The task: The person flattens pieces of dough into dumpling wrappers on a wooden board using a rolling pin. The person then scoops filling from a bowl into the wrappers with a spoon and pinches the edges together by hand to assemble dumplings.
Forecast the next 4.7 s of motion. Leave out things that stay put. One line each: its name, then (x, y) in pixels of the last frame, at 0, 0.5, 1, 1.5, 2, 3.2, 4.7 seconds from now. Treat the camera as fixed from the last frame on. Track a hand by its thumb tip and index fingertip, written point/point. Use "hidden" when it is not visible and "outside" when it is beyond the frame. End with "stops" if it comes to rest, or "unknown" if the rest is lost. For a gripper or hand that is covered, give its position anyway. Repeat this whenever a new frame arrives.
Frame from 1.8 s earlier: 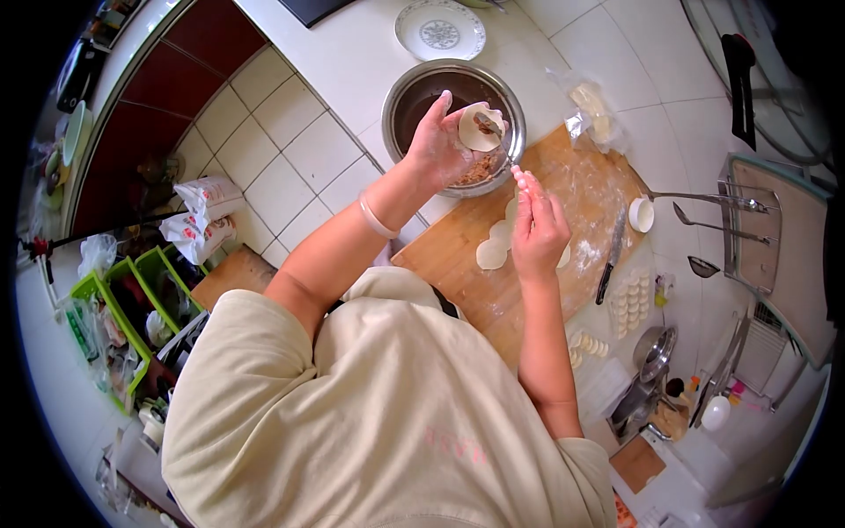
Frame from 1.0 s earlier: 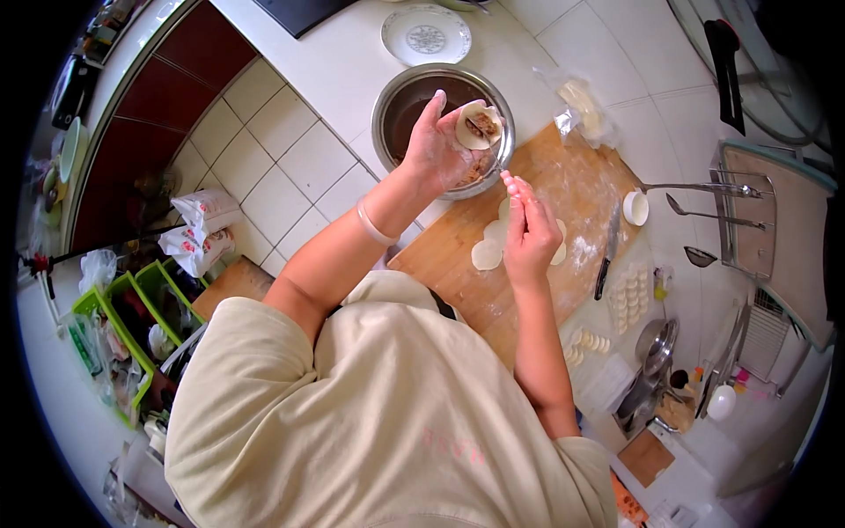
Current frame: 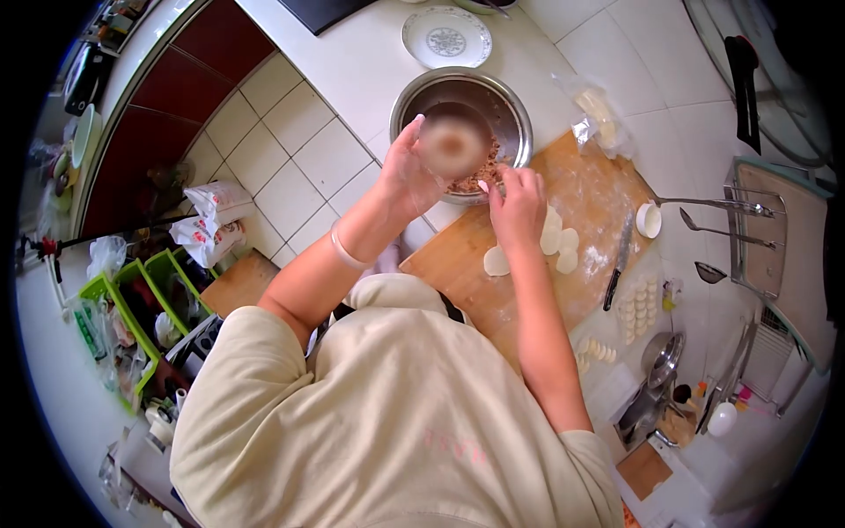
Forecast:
round dumpling wrapper: (453, 145) (493, 180) (491, 207) (498, 214) (506, 209) (511, 195) (541, 207)
left hand: (416, 120)/(458, 126) (470, 154)/(506, 159) (499, 215)/(508, 189) (502, 230)/(511, 176) (507, 227)/(519, 173) (514, 207)/(527, 136) (541, 220)/(547, 149)
right hand: (494, 182)/(499, 169) (514, 199)/(520, 195) (511, 202)/(517, 199) (518, 217)/(525, 209) (521, 211)/(526, 201) (512, 195)/(522, 185) (546, 217)/(564, 201)

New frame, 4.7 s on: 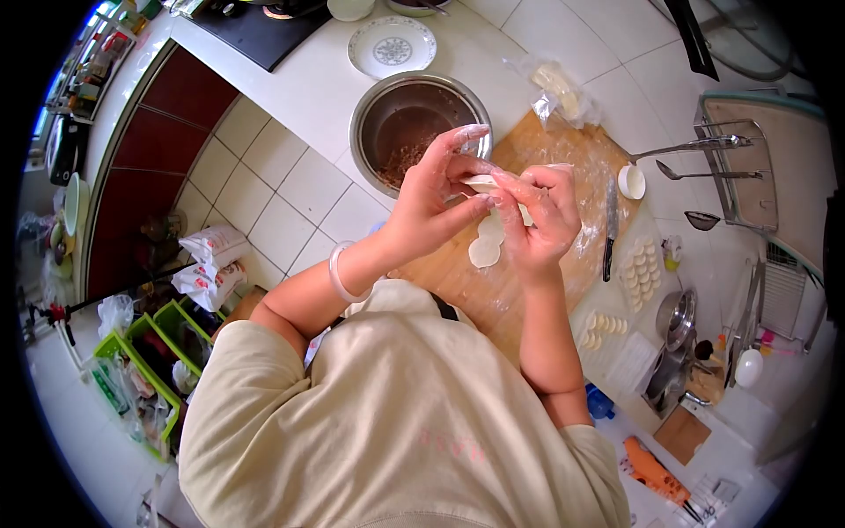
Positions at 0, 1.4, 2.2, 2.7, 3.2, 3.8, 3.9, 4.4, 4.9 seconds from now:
round dumpling wrapper: (483, 183) (514, 190) (506, 210) (515, 221) (584, 226) (621, 279) (628, 289) (622, 296) (567, 250)
left hand: (489, 196)/(478, 127) (478, 161)/(491, 144) (509, 190)/(530, 190) (519, 198)/(539, 198) (546, 207)/(556, 197) (578, 259)/(582, 251) (588, 269)/(592, 263) (592, 285)/(596, 282) (551, 245)/(551, 247)
right hand: (490, 192)/(501, 172) (531, 171)/(489, 176) (518, 180)/(489, 175) (519, 205)/(506, 192) (604, 214)/(555, 202) (593, 275)/(615, 265) (604, 284)/(617, 283) (603, 293)/(610, 285) (589, 242)/(591, 238)

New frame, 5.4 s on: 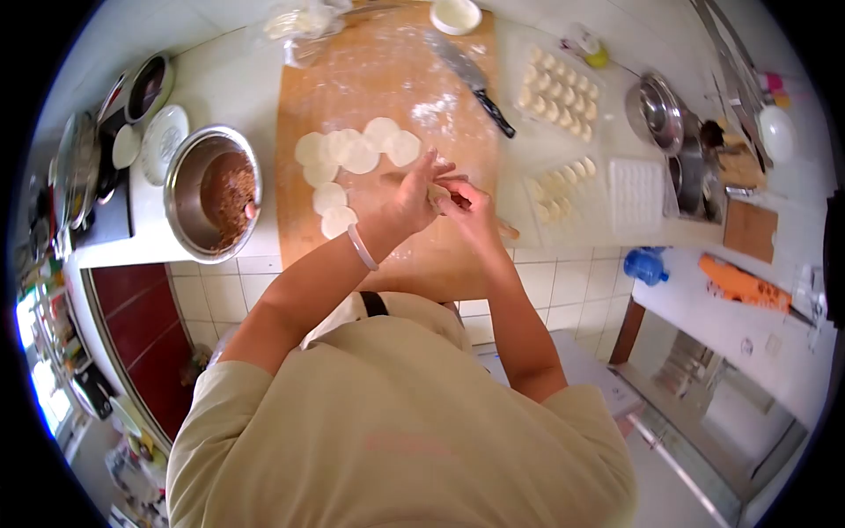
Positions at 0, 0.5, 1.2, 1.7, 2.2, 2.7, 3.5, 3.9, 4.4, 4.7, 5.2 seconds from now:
pink-handled metal spoon: (250, 210) (250, 210) (250, 210) (250, 210) (229, 208) (208, 207) (239, 220) (237, 223) (187, 220) (177, 223) (183, 228)
round dumpling wrapper: (442, 197) (580, 198) (561, 214) hidden hidden hidden hidden hidden hidden hidden hidden
round dumpling wrapper: (382, 133) (382, 133) (379, 132) (381, 111) (226, 206) (179, 213) (183, 229) (182, 237) (194, 218) (187, 215) (184, 218)
left hand: (433, 151)/(456, 167) (430, 223)/(427, 225) (384, 266)/(379, 247) (335, 267)/(333, 250) (186, 213)/(199, 193) (151, 233)/(159, 214) (155, 247)/(162, 228) (154, 253)/(160, 235) (156, 238)/(164, 218) (148, 238)/(156, 218) (145, 239)/(153, 219)
right hand: (442, 197)/(441, 187) (582, 192)/(584, 189) (390, 130)/(387, 116) (372, 120)/(374, 111) (213, 195)/(220, 188) (191, 215)/(206, 209) (222, 222)/(228, 219) (227, 221)/(230, 227) (177, 239)/(176, 229) (169, 247)/(164, 238) (175, 249)/(171, 241)

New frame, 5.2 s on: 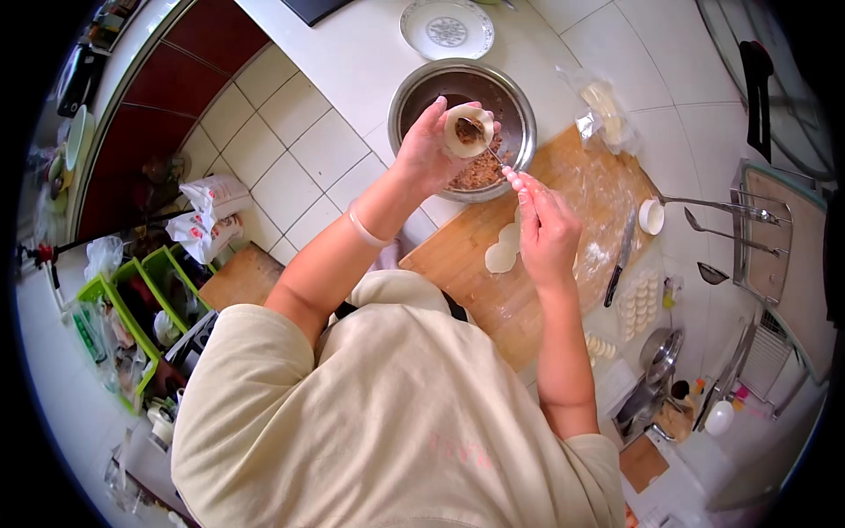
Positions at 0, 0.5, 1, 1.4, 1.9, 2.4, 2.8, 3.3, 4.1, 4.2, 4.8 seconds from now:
pink-handled metal spoon: (498, 160) (471, 182) (475, 189) (461, 209) (435, 231) (474, 190) hidden hidden (533, 230) stops
round dumpling wrapper: (467, 131) (409, 134) (390, 193) (432, 203) (412, 215) (407, 197) (447, 187) (493, 216) (505, 246) stops
left hand: (442, 97)/(481, 107) (385, 109)/(414, 111) (374, 167)/(400, 176) (421, 179)/(447, 180) (396, 190)/(427, 197) (386, 175)/(417, 180) (417, 151)/(459, 159) (487, 202)/(510, 196) (502, 262)/(519, 211) (503, 262)/(520, 212) (509, 258)/(523, 210)
right hand: (525, 191)/(522, 177) (488, 187)/(488, 189) (499, 193)/(495, 188) (481, 227)/(475, 214) (461, 248)/(455, 235) (488, 198)/(486, 193) (485, 211)/(485, 193) (510, 235)/(517, 229) (522, 251)/(537, 245) (526, 252)/(538, 247) (533, 260)/(543, 257)

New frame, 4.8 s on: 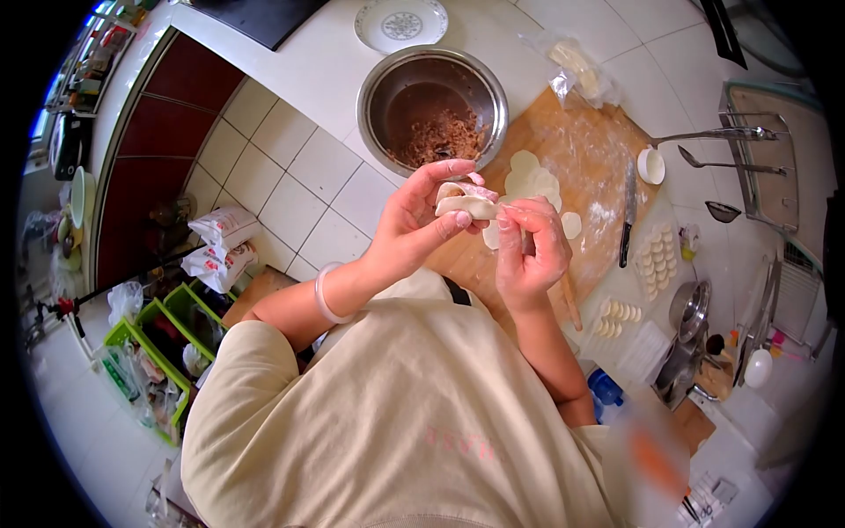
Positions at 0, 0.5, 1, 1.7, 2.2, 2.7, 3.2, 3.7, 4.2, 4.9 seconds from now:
round dumpling wrapper: (467, 203) (466, 207) (475, 206) (475, 201) (500, 188) (525, 188) (502, 200) (508, 197) (516, 210) (568, 213)
left hand: (466, 215)/(474, 165) (470, 220)/(487, 158) (468, 225)/(490, 153) (478, 214)/(489, 148) (483, 195)/(507, 178) (484, 182)/(495, 160) (501, 176)/(531, 162) (512, 173)/(548, 181) (543, 196)/(541, 192) (560, 216)/(565, 199)
right hand: (495, 215)/(506, 209) (479, 216)/(486, 199) (480, 206)/(485, 195) (469, 199)/(478, 183) (501, 194)/(490, 147) (558, 175)/(512, 169) (522, 171)/(484, 176) (524, 172)/(495, 165) (538, 183)/(512, 171) (605, 227)/(562, 183)

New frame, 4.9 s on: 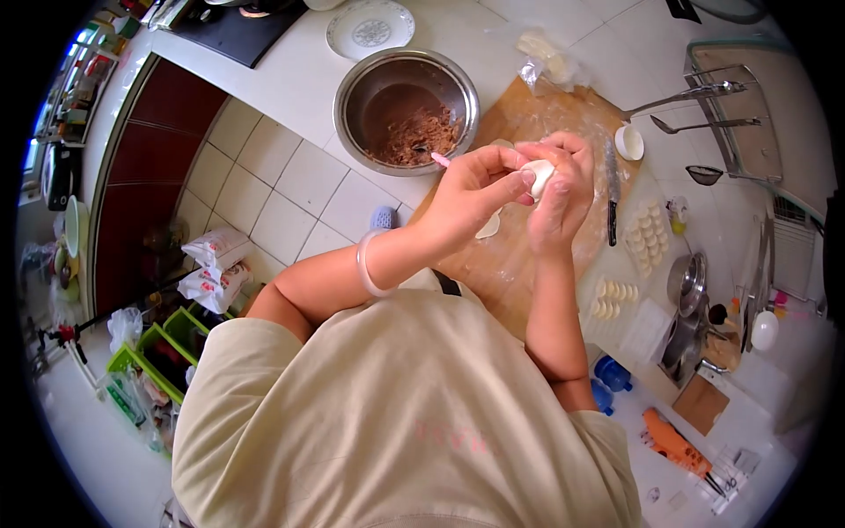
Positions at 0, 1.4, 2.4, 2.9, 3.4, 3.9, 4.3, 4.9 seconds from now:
round dumpling wrapper: (536, 177) (600, 256) (571, 243) (630, 320) (628, 311) (628, 311) (628, 311) hidden
round dumpling wrapper: hidden (528, 187) (528, 187) (528, 187) (528, 187) (528, 187) (527, 188) (477, 176)
left hand: (528, 180)/(532, 165) (581, 255)/(583, 247) (585, 214)/(583, 227) (550, 302)/(553, 293) (526, 287)/(534, 276) (504, 283)/(505, 276) (478, 265)/(479, 260) (482, 183)/(496, 172)
right hand: (568, 176)/(526, 148) (602, 255)/(615, 240) (576, 240)/(574, 234) (633, 317)/(631, 316) (630, 308)/(632, 307) (533, 187)/(539, 171) (525, 190)/(529, 180) (488, 170)/(493, 156)

